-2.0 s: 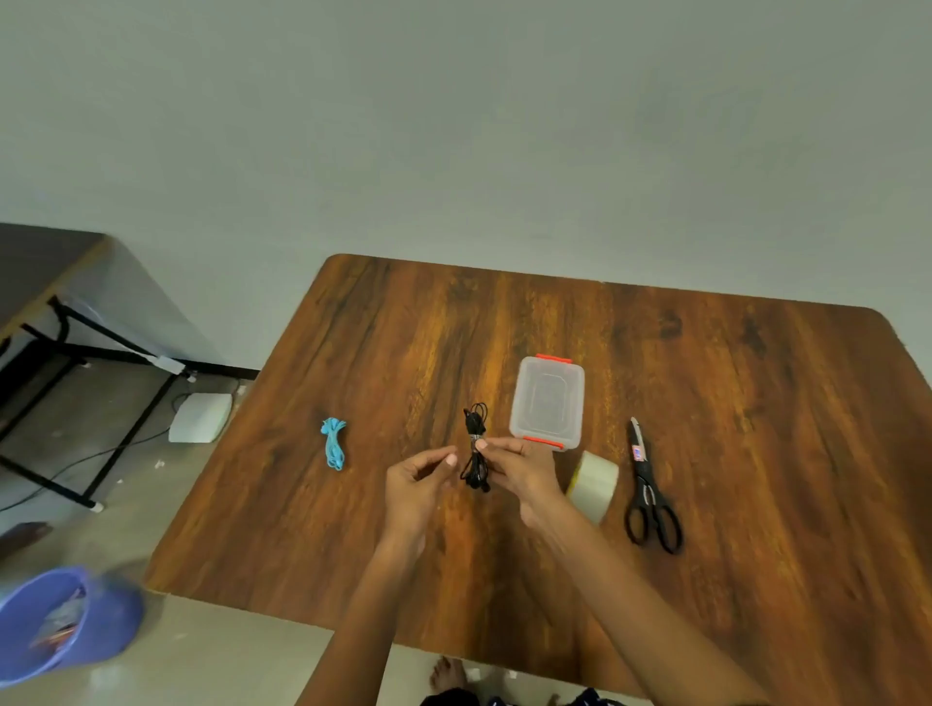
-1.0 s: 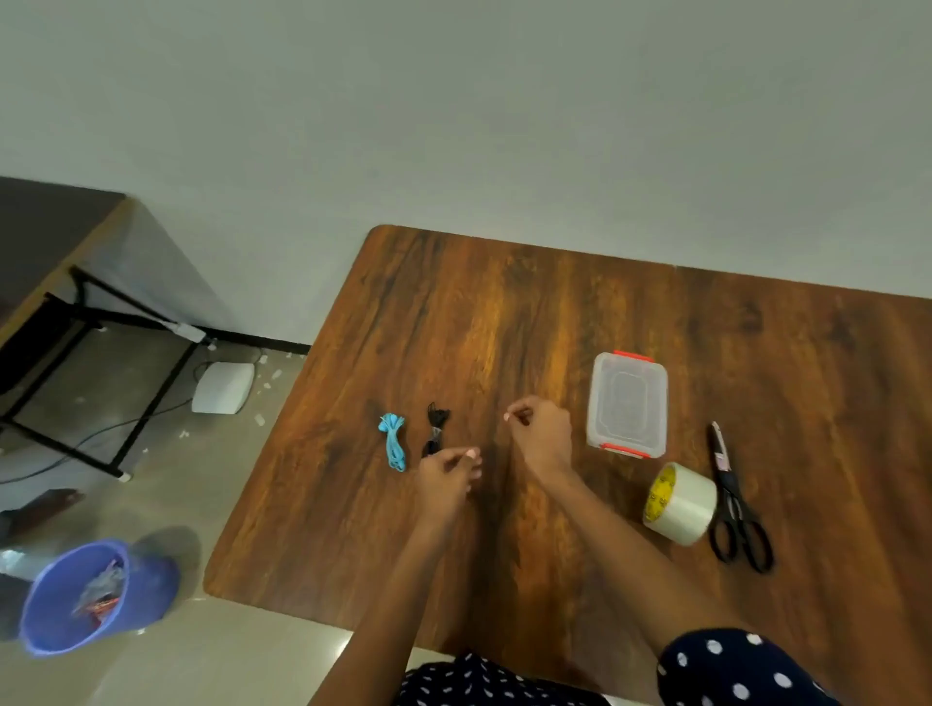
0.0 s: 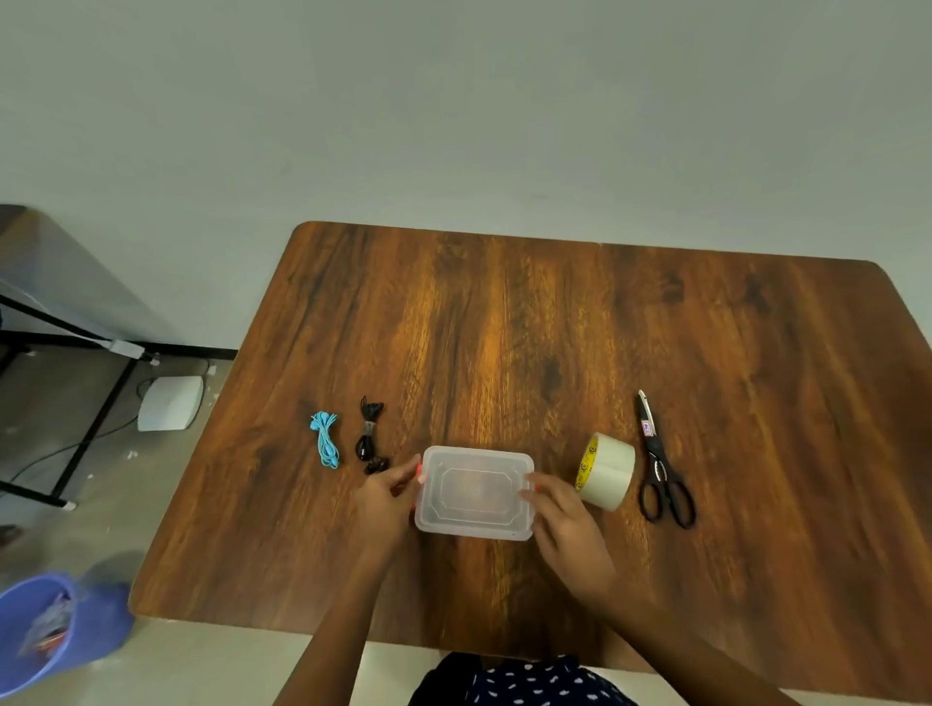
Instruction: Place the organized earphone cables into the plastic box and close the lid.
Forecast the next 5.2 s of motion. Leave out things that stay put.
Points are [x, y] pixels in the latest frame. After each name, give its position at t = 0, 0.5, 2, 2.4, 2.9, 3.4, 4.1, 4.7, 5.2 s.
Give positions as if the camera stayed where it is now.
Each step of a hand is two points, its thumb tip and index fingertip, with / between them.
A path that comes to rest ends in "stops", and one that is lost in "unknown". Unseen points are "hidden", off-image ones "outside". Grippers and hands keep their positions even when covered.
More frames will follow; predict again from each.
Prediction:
black earphone bundle: [370, 434] [370, 434] [370, 434] [370, 434] [366, 430] [438, 447] [486, 492] [460, 520] [460, 514]
clear plastic lid: [475, 492] [475, 502] [474, 403] stops
left hand: [425, 476]/[422, 458] [406, 495]/[408, 481] [424, 419]/[423, 407] [385, 459]/[385, 452] [381, 448]/[377, 441] [442, 461]/[446, 447] [435, 495]/[423, 472] [417, 500]/[417, 492] [412, 489]/[414, 485]
right hand: [529, 516]/[516, 487] [543, 513]/[534, 491] [514, 433]/[513, 420] [523, 464]/[512, 455] [508, 513]/[497, 504] [486, 473]/[483, 473] [480, 492]/[486, 461] [468, 523]/[461, 512] [478, 500]/[471, 498]

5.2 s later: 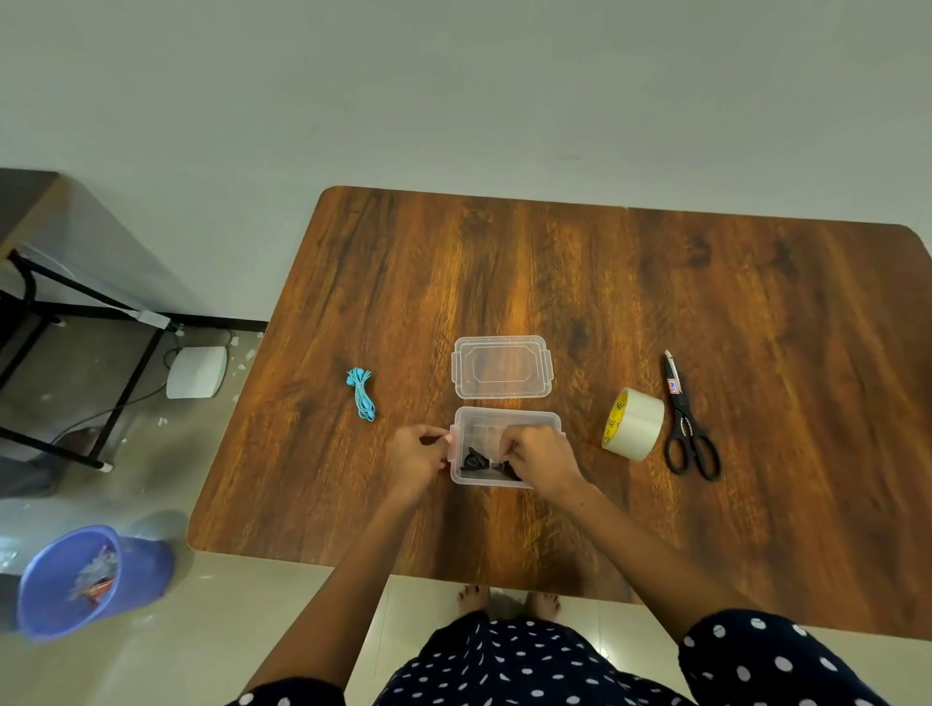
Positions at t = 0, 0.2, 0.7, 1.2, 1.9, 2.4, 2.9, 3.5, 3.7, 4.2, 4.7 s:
blue earphone bundle: [361, 393] [361, 393] [359, 381] [485, 385] [492, 442] [507, 438] stops
clear plastic lid: [501, 367] [501, 367] [501, 367] [501, 367] [501, 367] [501, 367] [501, 364] [508, 444] stops
left hand: [448, 438]/[448, 434] [429, 418]/[431, 414] [376, 399]/[373, 392] [487, 401]/[473, 384] [462, 425]/[463, 412] [449, 385]/[446, 371] [455, 380]/[446, 360] [459, 435]/[455, 427] [461, 442]/[453, 433] [461, 446]/[452, 437] [455, 441]/[452, 449]
right hand: [511, 449]/[504, 448] [511, 443]/[504, 439] [516, 452]/[505, 448] [516, 440]/[497, 406] [514, 466]/[509, 440] [554, 392]/[540, 376] [559, 388]/[550, 368] [556, 429]/[567, 430] [554, 446]/[563, 438] [549, 456]/[567, 438] [551, 457]/[566, 442]

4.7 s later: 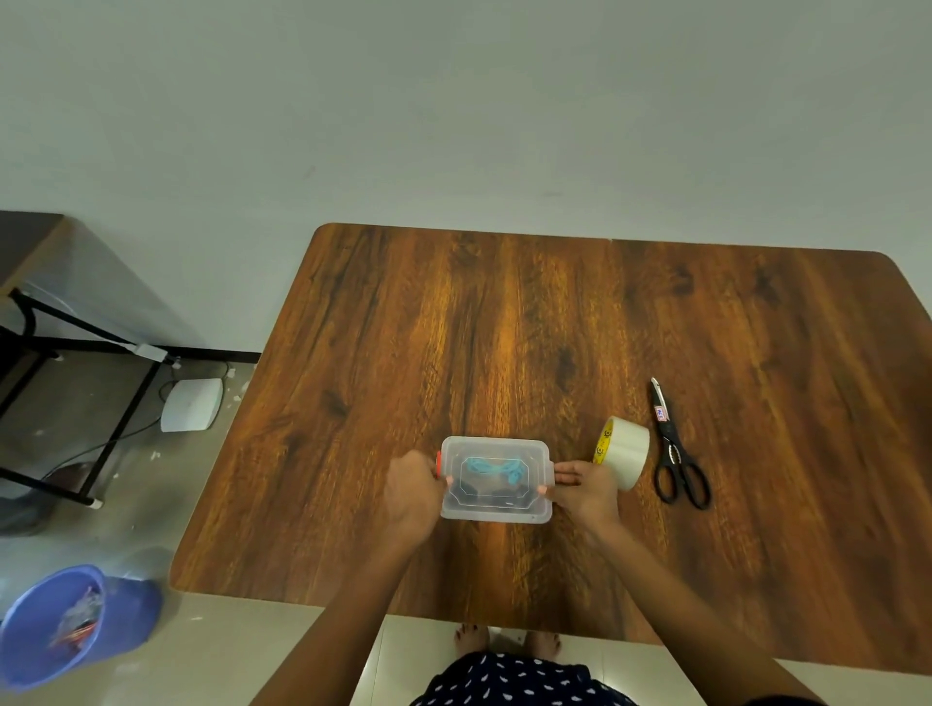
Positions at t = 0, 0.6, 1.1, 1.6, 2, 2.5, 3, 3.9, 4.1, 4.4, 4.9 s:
black earphone bundle: [495, 496] [495, 496] [493, 478] [526, 441] [537, 396] stops
blue earphone bundle: [497, 469] [497, 469] [493, 455] [508, 427] [518, 394] stops
clear plastic box with red latches: [497, 482] [496, 482] [494, 467] [517, 435] [531, 399] stops
clear plastic lid: [497, 477] [496, 478] [494, 463] [518, 430] [532, 394] stops
roll of clear tape: [622, 451] [622, 451] [622, 451] [622, 451] [622, 451] [624, 444] [599, 403] stops
black scissors: [673, 447] [673, 447] [673, 447] [673, 447] [673, 447] [673, 447] [673, 447] [659, 429] [656, 426] stops
left hand: [442, 473]/[439, 481] [442, 473]/[439, 484] [453, 469]/[456, 449] [486, 478]/[498, 445] [535, 434]/[520, 403] [536, 429]/[525, 399] [535, 427]/[528, 401] [536, 429]/[519, 398] stops
right hand: [538, 487]/[554, 471] [543, 488]/[549, 477] [539, 479]/[543, 451] [535, 457]/[536, 431] [584, 438]/[583, 420] [597, 463]/[645, 446] [612, 407]/[616, 422] [632, 454]/[658, 433] [630, 454]/[656, 432] stops

